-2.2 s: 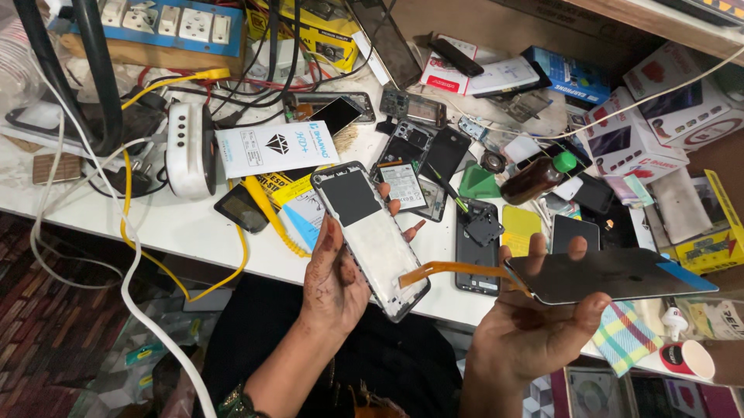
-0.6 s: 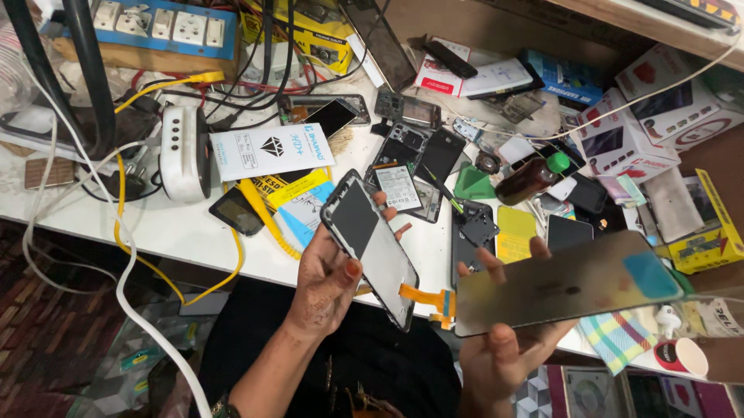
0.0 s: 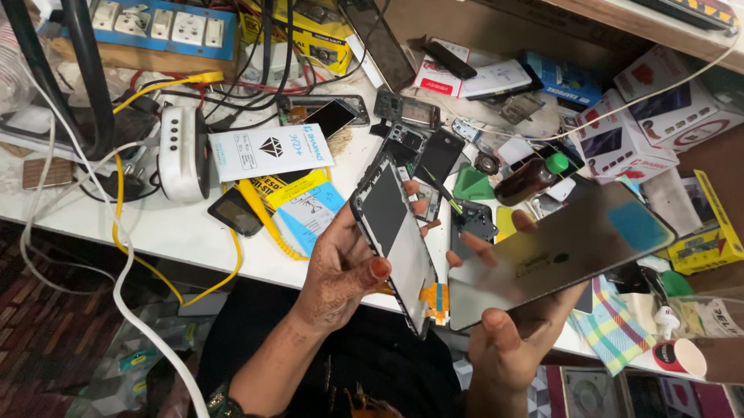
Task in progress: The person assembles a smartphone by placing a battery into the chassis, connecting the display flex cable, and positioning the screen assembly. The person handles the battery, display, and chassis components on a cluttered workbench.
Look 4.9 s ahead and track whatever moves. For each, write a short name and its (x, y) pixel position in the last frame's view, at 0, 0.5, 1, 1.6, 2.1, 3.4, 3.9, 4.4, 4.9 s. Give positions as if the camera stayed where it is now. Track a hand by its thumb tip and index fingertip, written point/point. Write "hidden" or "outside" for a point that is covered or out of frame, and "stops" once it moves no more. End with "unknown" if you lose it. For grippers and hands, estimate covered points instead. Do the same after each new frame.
display screen with orange flex cable: (558, 255) (569, 263) (574, 268) (571, 284) (545, 270) (485, 245) (450, 231) (424, 236) (406, 238)
left hand: (379, 268)/(395, 188) (369, 258)/(390, 183) (371, 255)/(383, 176) (374, 264)/(380, 174) (373, 272)/(375, 174) (384, 282)/(382, 176) (394, 272)/(385, 170) (394, 279)/(392, 177) (397, 283)/(401, 186)
right hand: (492, 309)/(571, 233) (494, 315)/(585, 243) (496, 318)/(586, 252) (484, 328)/(575, 265) (462, 324)/(573, 261) (426, 315)/(529, 218) (410, 315)/(487, 205) (400, 324)/(456, 215) (392, 329)/(443, 224)

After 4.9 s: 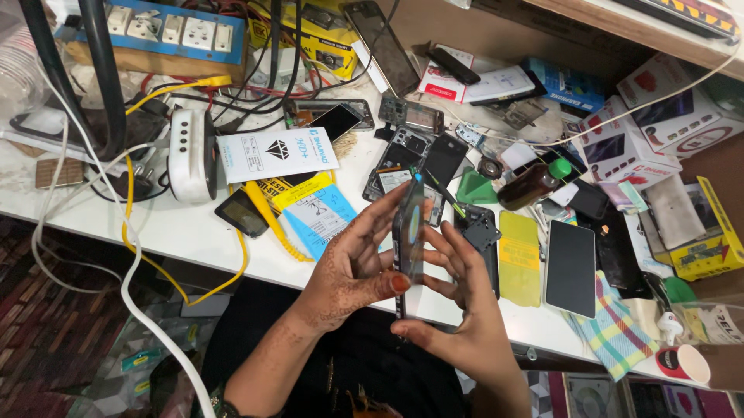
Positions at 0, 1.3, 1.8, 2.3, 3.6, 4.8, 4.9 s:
smartphone chassis: (401, 247) (365, 228) (435, 222) (409, 248) (369, 242) stops
display screen with orange flex cable: (412, 238) (373, 218) hidden hidden hidden hidden hidden
left hand: (403, 282)/(407, 187) (372, 236)/(369, 179) (393, 216)/(387, 167) (349, 226)/(417, 217) (310, 216)/(391, 202) (319, 207)/(393, 202) (320, 208)/(391, 201)
right hand: (397, 329)/(449, 225) (399, 273)/(404, 244) (449, 256)/(452, 233) (437, 271)/(422, 248) (433, 305)/(442, 297) (422, 311)/(413, 293) (422, 314)/(413, 294)

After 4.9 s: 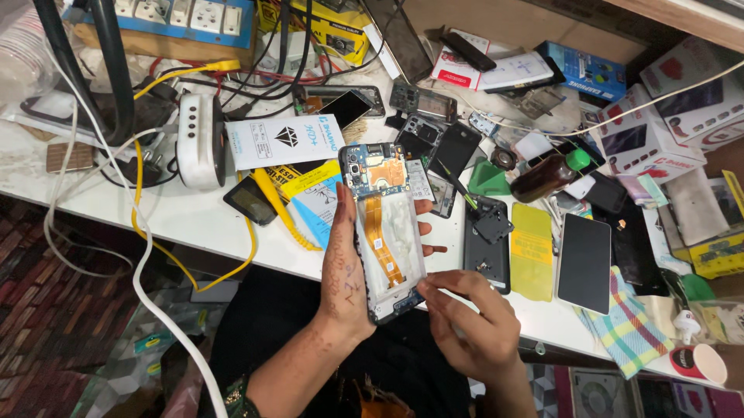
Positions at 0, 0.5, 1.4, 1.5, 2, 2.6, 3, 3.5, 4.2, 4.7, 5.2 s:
left hand: (333, 194)/(406, 190) (333, 194)/(401, 188) (336, 199)/(402, 191) (335, 199)/(401, 190) (332, 199)/(397, 188) (324, 198)/(392, 190) (319, 199)/(392, 193) (324, 201)/(393, 192) (328, 201)/(394, 192) (326, 203)/(394, 195) (324, 206)/(389, 192)
right hand: (434, 305)/(426, 285) (419, 305)/(424, 283) (414, 308)/(422, 286) (415, 308)/(423, 285) (416, 304)/(420, 284) (412, 301)/(416, 284) (417, 303)/(423, 286) stops

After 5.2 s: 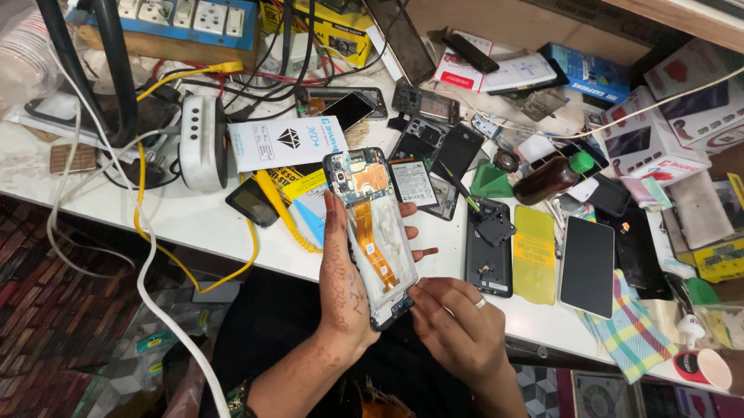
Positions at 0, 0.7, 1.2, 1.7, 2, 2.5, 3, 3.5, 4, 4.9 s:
smartphone chassis: (372, 237) (371, 237) (375, 238) (375, 238) (374, 237) (372, 237) (367, 246) (368, 250) (401, 270) (418, 283)
left hand: (322, 205)/(388, 191) (320, 204)/(394, 197) (327, 204)/(398, 200) (326, 203)/(399, 198) (324, 203)/(396, 196) (319, 202)/(392, 194) (317, 225)/(378, 200) (319, 232)/(385, 209) (358, 245)/(424, 237) (372, 257)/(435, 260)
right hand: (416, 304)/(419, 291) (416, 304)/(417, 290) (414, 306)/(421, 293) (418, 307)/(421, 291) (419, 307)/(420, 291) (411, 307)/(417, 290) (399, 332)/(423, 288) (400, 348)/(433, 285) (443, 283)/(446, 269) (420, 287)/(484, 201)

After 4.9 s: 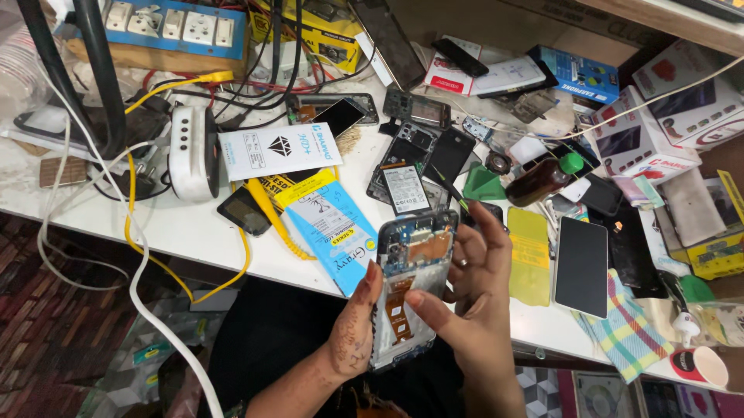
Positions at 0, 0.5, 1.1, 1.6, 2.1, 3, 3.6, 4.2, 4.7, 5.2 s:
smartphone chassis: (410, 289) (414, 288) (412, 247) (409, 204) (408, 197) (405, 188) (402, 188) (400, 181) (399, 179) (402, 191)
left hand: (364, 265)/(428, 266) (369, 272)/(424, 273) (380, 216)/(432, 224) (391, 169)/(426, 182) (392, 158)/(423, 171) (384, 149)/(424, 164) (383, 152)/(411, 162) (378, 148)/(412, 161) (372, 146)/(413, 157) (385, 161)/(413, 170)
right hand: (412, 295)/(474, 206) (418, 283)/(451, 216) (421, 231)/(441, 182) (422, 178)/(432, 156) (424, 173)/(435, 151) (421, 173)/(469, 136) (401, 187)/(402, 177) (401, 199)/(398, 197) (401, 202)/(408, 199) (407, 193)/(414, 186)

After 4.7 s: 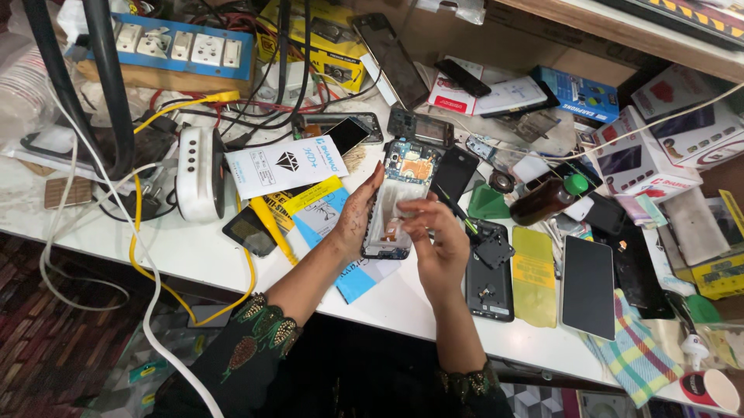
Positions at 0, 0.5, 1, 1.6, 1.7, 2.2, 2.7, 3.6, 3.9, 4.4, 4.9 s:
left hand: (374, 168)/(414, 177) (388, 182)/(415, 190) (389, 187)/(412, 197) (388, 188)/(412, 198) (388, 188)/(412, 198) (389, 188)/(412, 200) (391, 188)/(416, 196) (387, 183)/(416, 192) (388, 184)/(417, 191) (385, 178)/(422, 188) (382, 173)/(422, 188)
right hand: (404, 223)/(411, 221) (410, 214)/(416, 207) (408, 214)/(413, 204) (410, 213)/(412, 200) (409, 212)/(412, 201) (411, 211)/(410, 201) (412, 211)/(409, 199) (408, 211)/(412, 195) (405, 211)/(410, 193) (395, 214)/(405, 192) (392, 218)/(400, 193)

